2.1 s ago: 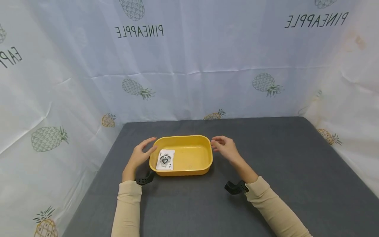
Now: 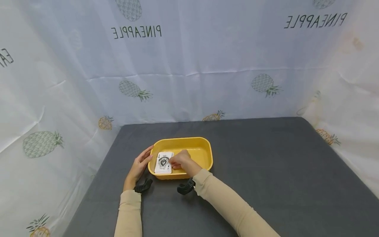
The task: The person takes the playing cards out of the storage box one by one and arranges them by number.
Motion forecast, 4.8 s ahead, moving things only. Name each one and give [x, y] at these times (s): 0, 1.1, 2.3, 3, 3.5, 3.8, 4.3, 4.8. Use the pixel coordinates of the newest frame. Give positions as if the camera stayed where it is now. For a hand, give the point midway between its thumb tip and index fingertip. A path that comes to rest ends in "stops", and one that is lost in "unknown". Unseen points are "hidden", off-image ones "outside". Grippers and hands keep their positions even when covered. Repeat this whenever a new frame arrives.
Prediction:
ace of spades playing card: [164, 162] [164, 162] [202, 136] [222, 134] [224, 136] stops
right hand: [169, 163] [168, 162] [209, 137] [229, 135] [232, 137] [232, 137] [234, 134] [215, 134]

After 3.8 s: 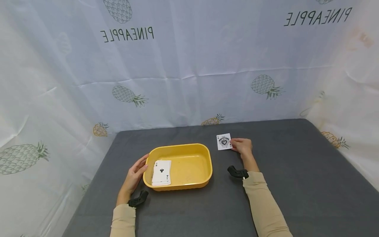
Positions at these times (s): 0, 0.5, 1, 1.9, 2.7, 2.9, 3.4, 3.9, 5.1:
right hand: [233, 141] [235, 138] [215, 139] [175, 169] [168, 174] [167, 173] [164, 173] [167, 173] [169, 168]

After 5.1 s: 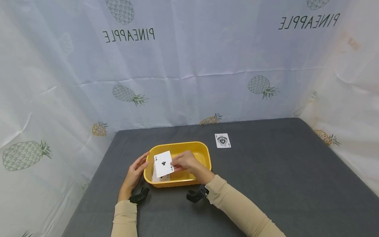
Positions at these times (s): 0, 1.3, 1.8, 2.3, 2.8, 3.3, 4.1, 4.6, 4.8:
ace of clubs playing card: [164, 163] [194, 144] [213, 137] [228, 135] [241, 136] [242, 137] stops
right hand: [169, 165] [202, 144] [222, 139] [237, 136] [248, 138] [253, 139] stops

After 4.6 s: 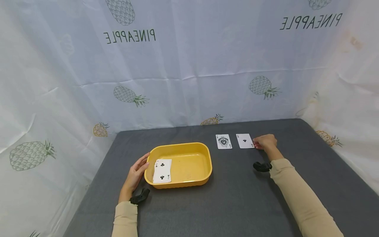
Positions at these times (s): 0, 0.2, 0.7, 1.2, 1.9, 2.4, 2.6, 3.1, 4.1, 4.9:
right hand: [257, 141] [254, 141] [234, 144] [220, 147] [203, 154] [191, 161] [187, 164] [175, 172] [166, 172] [165, 171]

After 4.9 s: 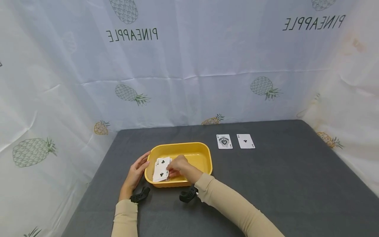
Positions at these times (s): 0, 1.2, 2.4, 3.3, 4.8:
two of clubs playing card: [162, 168] [167, 162] [207, 151] [230, 158] [229, 163]
right hand: [166, 171] [173, 164] [216, 153] [238, 161] [237, 166]

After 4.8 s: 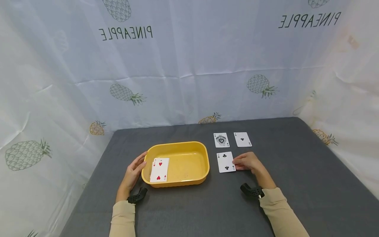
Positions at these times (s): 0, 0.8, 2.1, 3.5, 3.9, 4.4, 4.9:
right hand: [234, 164] [233, 160] [185, 160] [165, 169] [165, 172] [165, 172] [169, 170]

